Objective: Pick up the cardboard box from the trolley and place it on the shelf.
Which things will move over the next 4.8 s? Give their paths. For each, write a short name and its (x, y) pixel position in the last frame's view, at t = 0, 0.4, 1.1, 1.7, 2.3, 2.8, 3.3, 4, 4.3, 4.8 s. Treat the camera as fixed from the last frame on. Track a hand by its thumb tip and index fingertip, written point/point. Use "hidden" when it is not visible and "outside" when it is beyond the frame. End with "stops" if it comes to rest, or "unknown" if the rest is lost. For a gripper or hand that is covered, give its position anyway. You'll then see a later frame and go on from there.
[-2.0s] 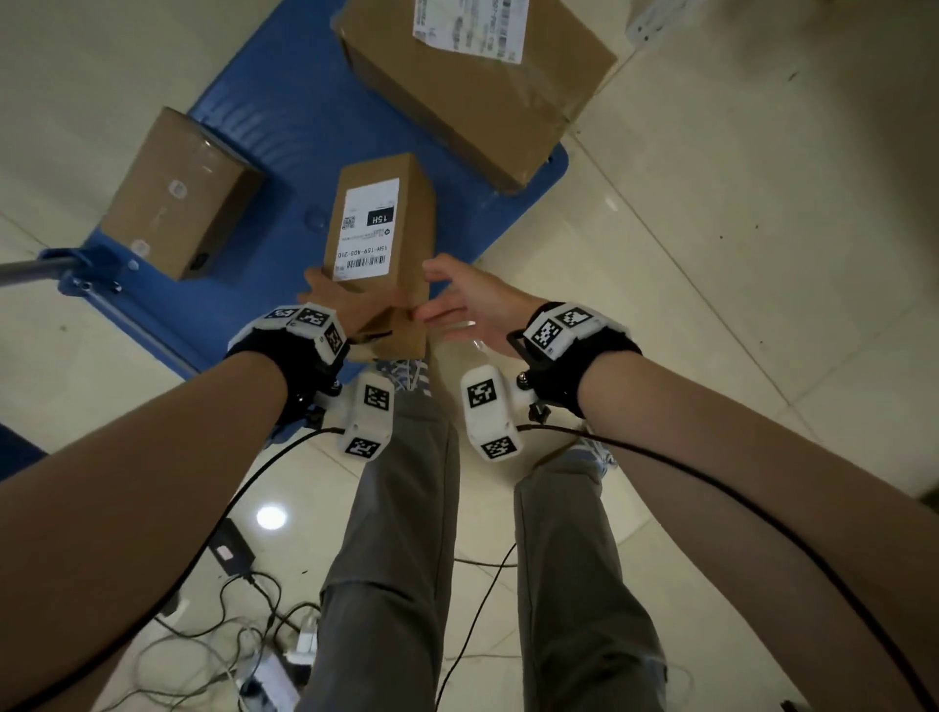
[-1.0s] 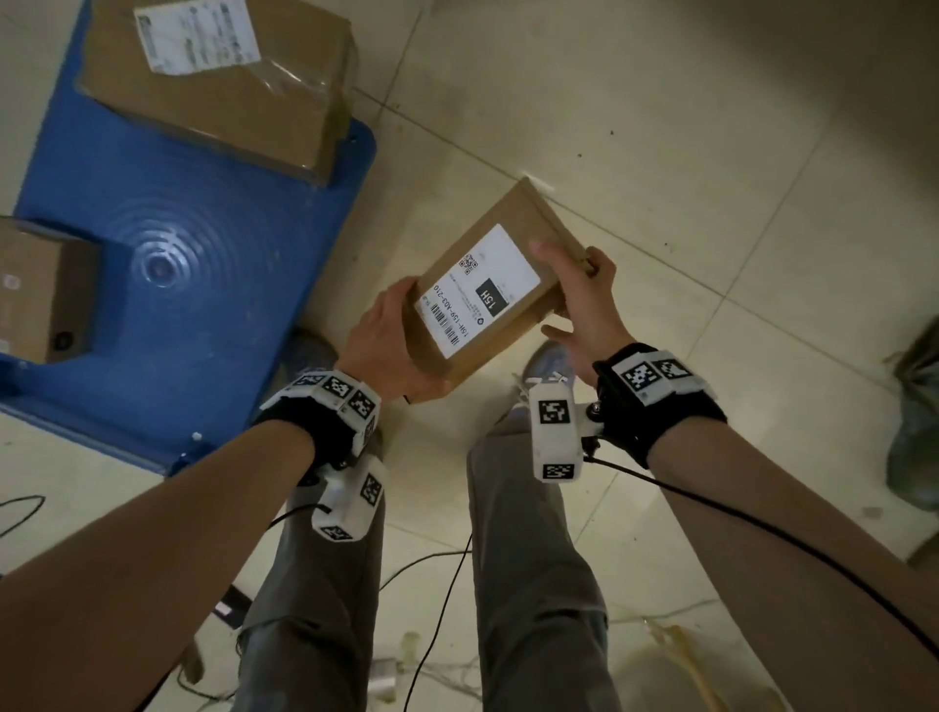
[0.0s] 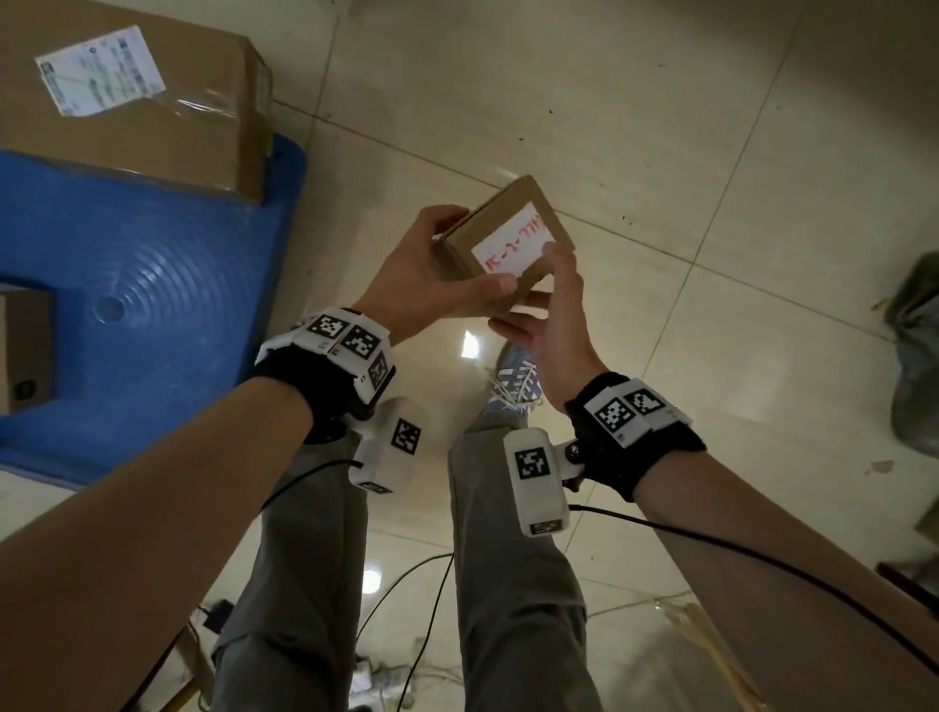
long narrow cardboard box with white labels: (503, 250) (502, 265) (677, 226) hidden hidden hidden hidden hidden hidden hidden
left hand: (508, 276)/(468, 213) (494, 208)/(490, 218) (788, 65)/(712, 114) unknown
right hand: (543, 251)/(533, 264) (559, 263)/(493, 293) (843, 136)/(652, 230) unknown

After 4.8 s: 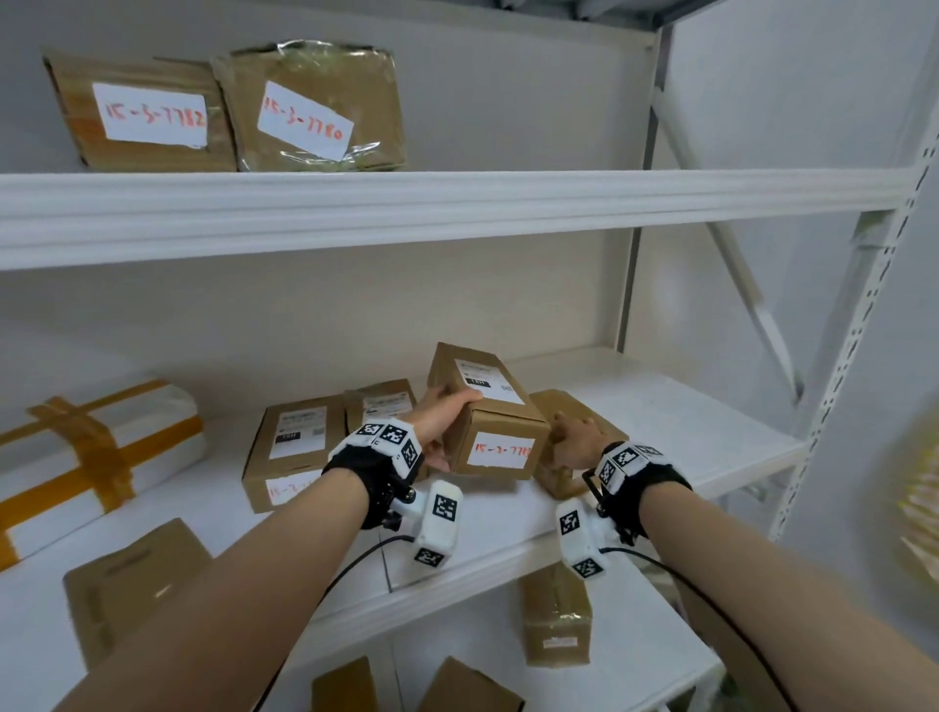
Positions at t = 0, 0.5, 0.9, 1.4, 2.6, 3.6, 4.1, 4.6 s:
long narrow cardboard box with white labels: (486, 411) (490, 435) (485, 430) (461, 413) (451, 434) hidden hidden hidden
low brown cardboard box with white end label: (575, 437) (570, 428) (566, 427) (541, 415) (523, 432) hidden hidden hidden
left hand: (484, 390)/(460, 393) (482, 442)/(470, 415) (493, 463)/(515, 423) (463, 438)/(483, 413) (171, 488)/(184, 474) outside outside outside
right hand: (555, 467)/(548, 432) (560, 463)/(543, 411) (571, 455)/(565, 414) (533, 438)/(532, 397) (254, 443)/(223, 441) outside outside outside

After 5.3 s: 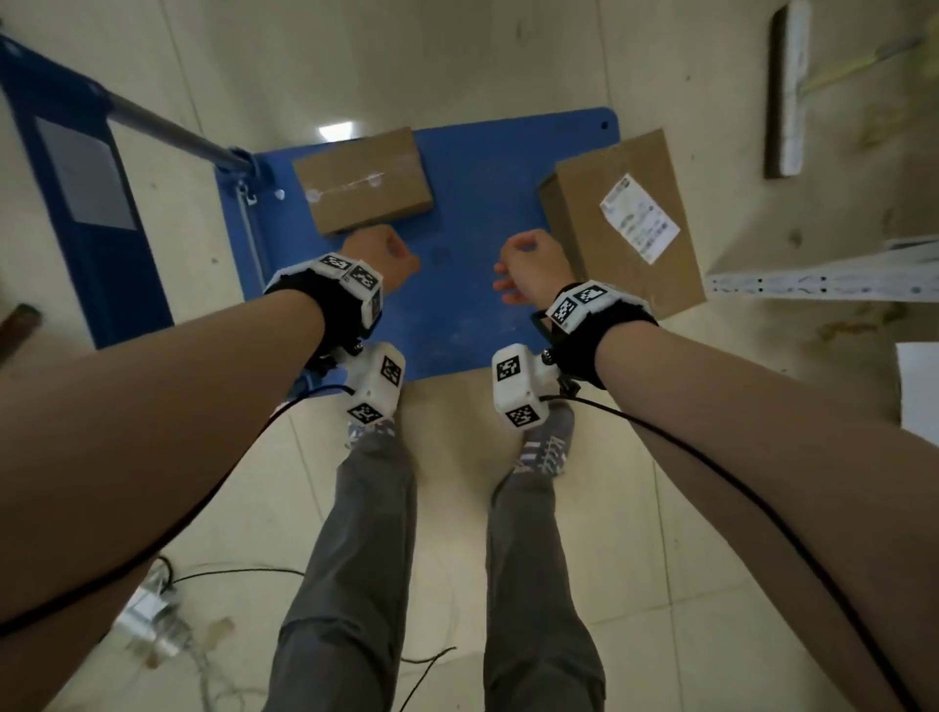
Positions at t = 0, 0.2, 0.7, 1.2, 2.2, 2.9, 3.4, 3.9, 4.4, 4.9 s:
small cardboard box with black logo and round seals: (364, 181) (364, 181) (363, 180) (411, 255) (632, 388) (638, 401) (665, 401) (610, 357) (617, 385) (621, 413)
left hand: (410, 258)/(399, 267) (367, 233)/(353, 243) (345, 197)/(294, 202) (381, 188)/(354, 218) (675, 343)/(633, 323) (684, 383)/(649, 323) (664, 440)/(673, 359) (557, 354)/(550, 371) (562, 349)/(567, 401) (605, 429)/(615, 443)
right hand: (500, 249)/(504, 245) (446, 220)/(454, 211) (406, 199)/(436, 182) (457, 227)/(461, 247) (705, 424)/(652, 410) (674, 441)/(647, 432) (694, 439)/(659, 426) (718, 398)/(675, 374) (712, 405)/(683, 397) (668, 414)/(669, 371)

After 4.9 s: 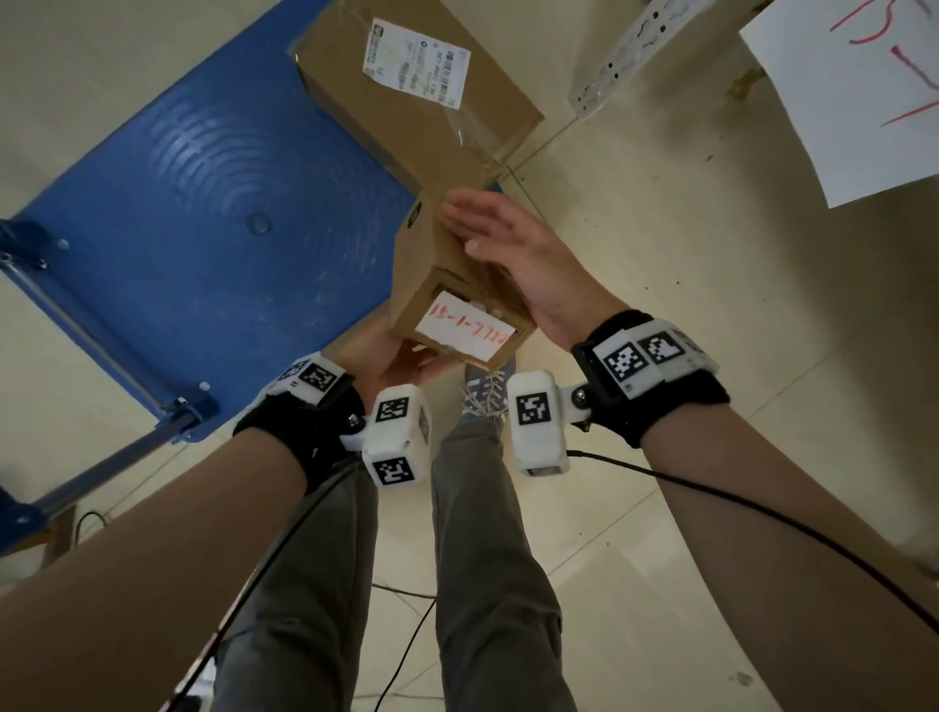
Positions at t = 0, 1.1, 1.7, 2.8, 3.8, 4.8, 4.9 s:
small cardboard box with black logo and round seals: (455, 282) (930, 307) outside hidden hidden hidden hidden
large taped cardboard box: (417, 88) (417, 88) (417, 88) (417, 88) (412, 95) (508, 199) (537, 202)
left hand: (438, 308)/(455, 318) (807, 336)/(827, 284) outside (637, 186)/(614, 182) (442, 189)/(441, 196) (458, 193)/(437, 210) (491, 177)/(461, 199)
right hand: (471, 254)/(451, 204) (891, 350)/(850, 330) outside (721, 177)/(719, 171) (512, 116)/(532, 95) (575, 219)/(577, 250) (619, 228)/(607, 266)

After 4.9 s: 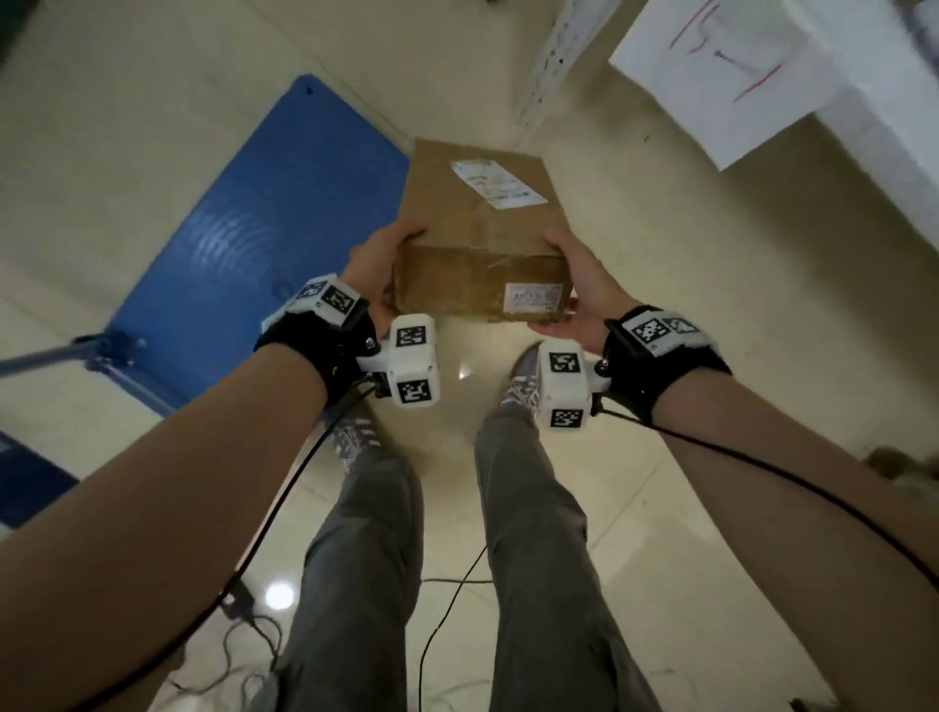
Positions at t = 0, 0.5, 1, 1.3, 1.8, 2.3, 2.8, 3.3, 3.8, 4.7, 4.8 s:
left hand: (437, 224)/(424, 241) (815, 68)/(682, 217) unknown
right hand: (538, 234)/(545, 260) outside unknown

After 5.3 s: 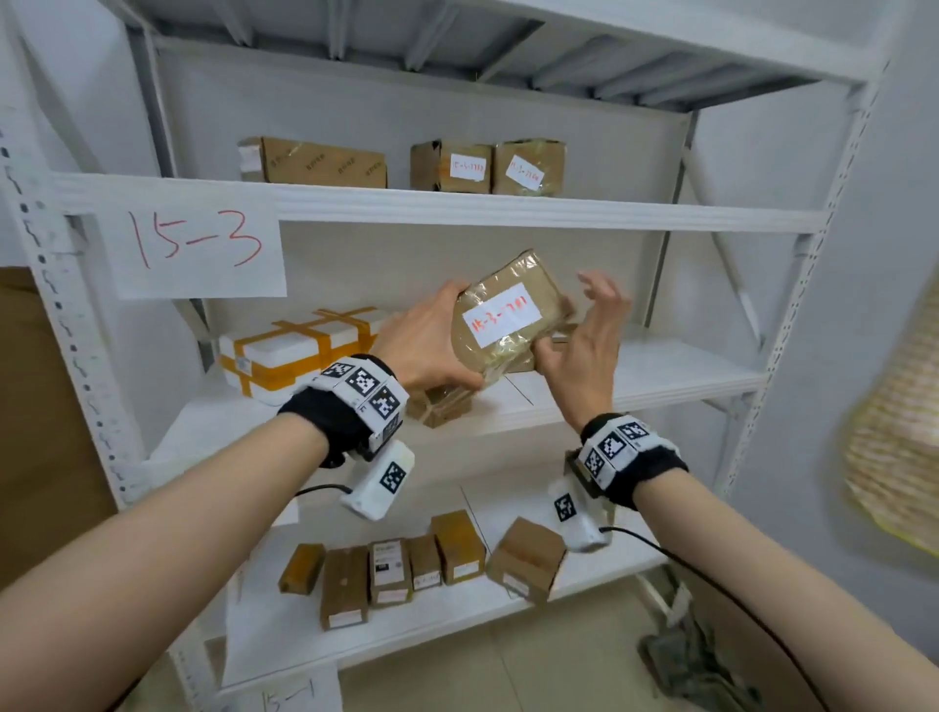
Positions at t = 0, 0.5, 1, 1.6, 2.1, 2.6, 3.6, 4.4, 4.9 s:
large taped cardboard box: (506, 316) (522, 251) (620, 141) (645, 117) (633, 134) (622, 142) (642, 129) (483, 120) (449, 120)
cardboard box labelled 15-3-7782: (450, 167) (450, 167) (450, 167) (450, 167) (450, 167) (470, 169) (518, 169) (503, 172) (503, 172)
taped cardboard box labelled 15-3-7780: (528, 167) (528, 167) (528, 167) (528, 167) (528, 167) (528, 167) (580, 167) stops
left hand: (485, 380)/(468, 288) (480, 320)/(504, 197) (552, 202)/(566, 79) (579, 135)/(567, 66) (485, 145)/(481, 120) (504, 156)/(500, 122) (519, 175)/(519, 146) (463, 74)/(445, 92) (427, 74)/(417, 91)
right hand: (543, 337)/(576, 278) (549, 302)/(562, 167) (654, 204)/(710, 60) (655, 165)/(698, 81) (632, 168)/(676, 107) (625, 177)/(663, 124) (645, 165)/(690, 107) (507, 162)/(526, 98) (472, 156)/(493, 93)

